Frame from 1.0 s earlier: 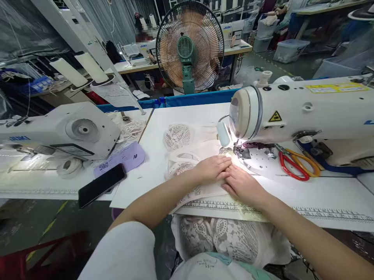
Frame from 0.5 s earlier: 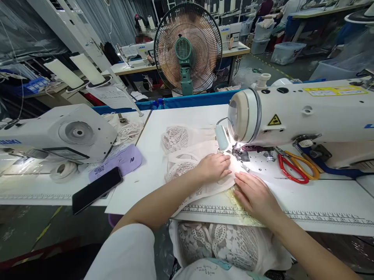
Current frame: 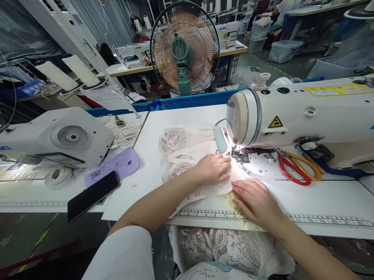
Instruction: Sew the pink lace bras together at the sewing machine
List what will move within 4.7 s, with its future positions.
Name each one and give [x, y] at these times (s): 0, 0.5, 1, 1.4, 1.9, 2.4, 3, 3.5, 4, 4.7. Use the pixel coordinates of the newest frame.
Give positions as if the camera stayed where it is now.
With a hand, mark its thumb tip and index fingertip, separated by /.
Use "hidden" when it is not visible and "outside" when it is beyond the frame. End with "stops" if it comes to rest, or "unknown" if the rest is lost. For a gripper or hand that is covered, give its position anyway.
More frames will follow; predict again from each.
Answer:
pink lace bra: [192, 173] [192, 171] [193, 170] [193, 168] [193, 168] [192, 167] [193, 164] [192, 161] stops
left hand: [230, 176]/[229, 166] [231, 176]/[231, 166] [231, 178]/[232, 163] [231, 174]/[230, 160] [232, 175]/[230, 160] [231, 174]/[230, 160] [236, 179]/[234, 173] [230, 173]/[234, 172] [228, 168]/[233, 168] [202, 192]/[194, 189]
right hand: [236, 197]/[231, 190] [237, 195]/[232, 186] [237, 195]/[232, 188] [236, 193]/[232, 185] [237, 192]/[232, 185] [237, 192]/[233, 185] [237, 189]/[232, 179] [241, 186]/[237, 180] [241, 186]/[239, 180] [250, 220]/[240, 211]

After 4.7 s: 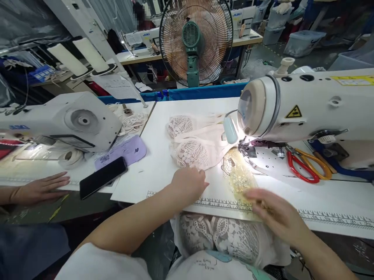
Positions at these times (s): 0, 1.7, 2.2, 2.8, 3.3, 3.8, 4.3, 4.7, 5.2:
pink lace bra: [200, 152] [202, 133] stops
pink lace bra: [225, 237] [229, 262] outside [213, 190] [192, 158] [193, 155] [193, 154] [193, 151] [197, 151]
left hand: [207, 181]/[199, 178] [198, 256]/[205, 242] outside [183, 180]/[183, 181] [208, 165]/[213, 162] [239, 170]/[237, 157] [240, 164]/[238, 152] [237, 157]/[236, 150] [237, 176]/[241, 169]
right hand: [254, 209]/[244, 201] outside unknown

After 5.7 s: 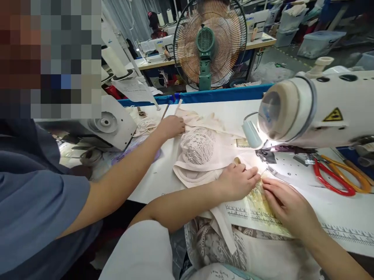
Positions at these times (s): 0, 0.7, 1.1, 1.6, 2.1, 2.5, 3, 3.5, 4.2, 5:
pink lace bra: [207, 154] [208, 155] [207, 154] [207, 153] [208, 153] [210, 155] [209, 150] [210, 148] [211, 142] [210, 132]
pink lace bra: [240, 253] [240, 253] [240, 253] [240, 253] [240, 253] [240, 253] [240, 253] [240, 253] [240, 253] [215, 201]
left hand: [255, 184]/[258, 176] [255, 187]/[258, 177] [254, 186]/[258, 177] [254, 185]/[257, 177] [247, 159]/[240, 152] [253, 179]/[255, 170] [242, 169]/[253, 167] [241, 166]/[251, 166] [237, 153]/[241, 152] [201, 156]/[200, 162]
right hand: [266, 192]/[260, 188] [262, 194]/[259, 188] [262, 192]/[259, 187] [262, 193]/[259, 188] [265, 186]/[259, 184] [267, 186]/[261, 184] [269, 187]/[262, 185] [269, 187]/[262, 185] [242, 202]/[239, 194] [290, 201]/[287, 207]

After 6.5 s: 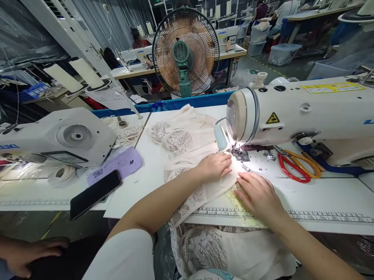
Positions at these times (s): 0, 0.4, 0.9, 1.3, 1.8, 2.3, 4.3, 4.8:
pink lace bra: [196, 185] [195, 183] [196, 173] [192, 169] [190, 159] [195, 160] [192, 145] [192, 145]
pink lace bra: [228, 253] [228, 253] [228, 253] [228, 253] [228, 253] [228, 253] [209, 209] [206, 193]
left hand: [231, 171]/[231, 162] [231, 169]/[230, 161] [228, 164]/[229, 159] [230, 173]/[234, 172] [226, 161]/[229, 162] [196, 184]/[189, 185] [141, 180]/[162, 180] [147, 159]/[181, 163]
right hand: [238, 190]/[236, 181] [238, 189]/[236, 180] [234, 187]/[232, 175] [235, 188]/[232, 172] [236, 187]/[234, 174] [262, 262]/[248, 244] [259, 227]/[257, 228] unknown

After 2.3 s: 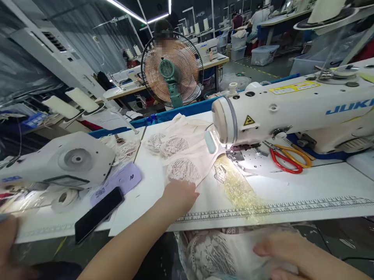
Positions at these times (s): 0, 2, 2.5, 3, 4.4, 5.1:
pink lace bra: [192, 167] [187, 152] stops
pink lace bra: [237, 253] [211, 213] [204, 197] [197, 187] [191, 194] [195, 192]
left hand: [196, 190]/[190, 193] [140, 194]/[160, 191] [144, 173]/[176, 173] [161, 176]/[166, 176] [217, 179]/[207, 183] [208, 172]/[209, 165]
right hand: [267, 259]/[252, 243] [258, 224]/[257, 226] unknown

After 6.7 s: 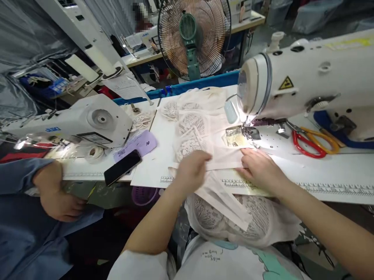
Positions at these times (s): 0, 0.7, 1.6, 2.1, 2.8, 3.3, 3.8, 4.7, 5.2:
pink lace bra: [203, 156] [203, 149] [203, 145] [203, 145] [201, 144] stops
left hand: [203, 159]/[212, 156] [245, 145]/[239, 139] [238, 149]/[240, 145] [244, 149]/[242, 139] [243, 142]/[241, 138] [242, 146]/[240, 143] [244, 146]/[242, 139] [244, 144]/[242, 134] [243, 149]/[241, 151]
right hand: [238, 163]/[242, 164] [242, 173]/[241, 163] [247, 170]/[248, 159] [247, 167]/[248, 157] [237, 171]/[238, 157] [237, 174]/[238, 158] [237, 172]/[236, 156] [236, 170]/[236, 154] [238, 167]/[237, 153]

